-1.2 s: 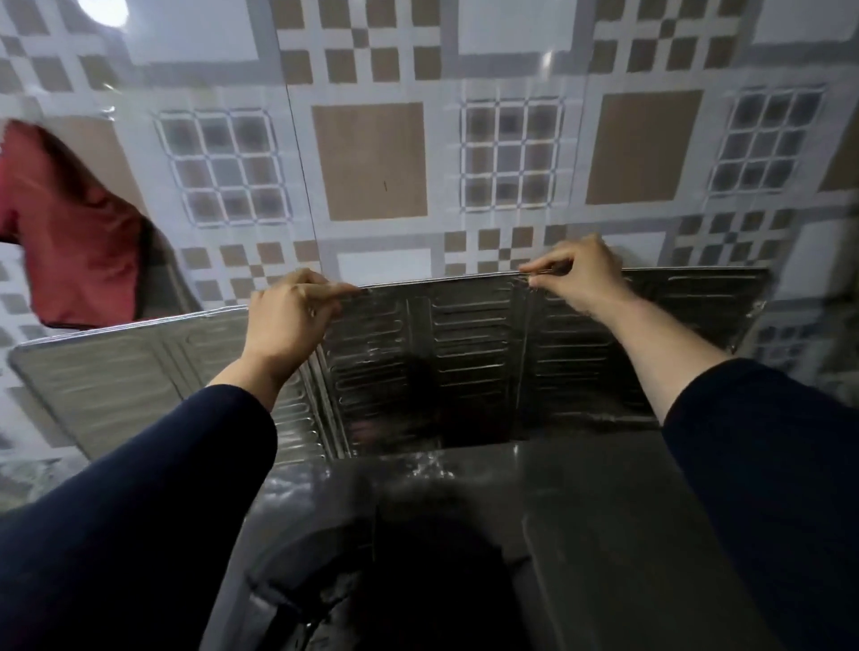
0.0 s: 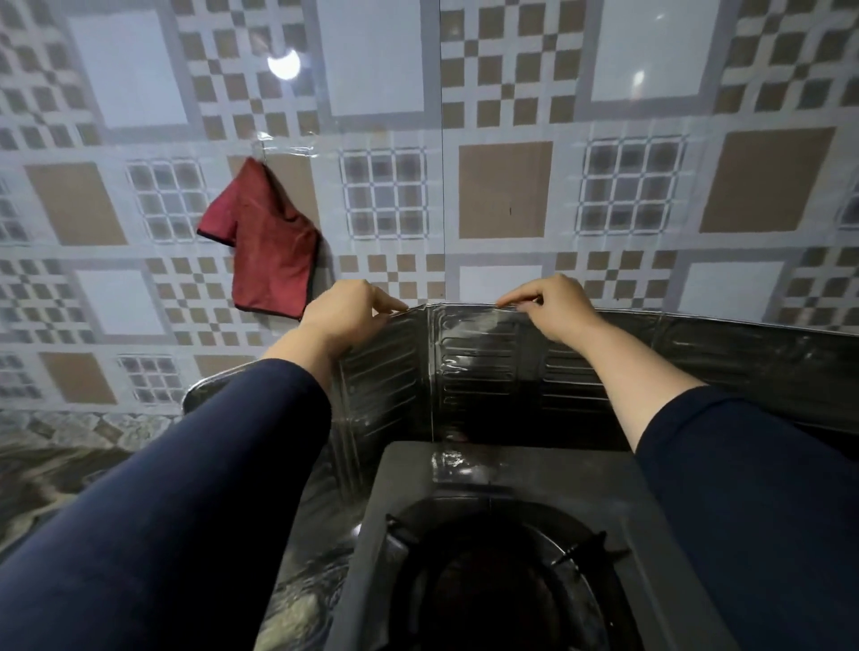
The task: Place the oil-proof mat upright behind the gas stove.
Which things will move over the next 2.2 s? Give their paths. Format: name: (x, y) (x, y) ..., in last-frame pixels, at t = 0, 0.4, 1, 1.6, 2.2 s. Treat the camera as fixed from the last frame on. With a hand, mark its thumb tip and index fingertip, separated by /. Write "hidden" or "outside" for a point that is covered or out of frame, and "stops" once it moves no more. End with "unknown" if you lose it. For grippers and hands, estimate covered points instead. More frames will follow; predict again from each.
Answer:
folding silver foil oil-proof mat: (523, 376) (520, 382) (497, 386) stops
left hand: (387, 314)/(409, 310) (403, 330)/(408, 322) (373, 341)/(382, 328) (388, 340)/(387, 334) (390, 343)/(386, 331)
right hand: (521, 303)/(495, 303) (510, 312)/(486, 314) (482, 317)/(461, 316) (484, 319)/(463, 313) (481, 325)/(460, 313)

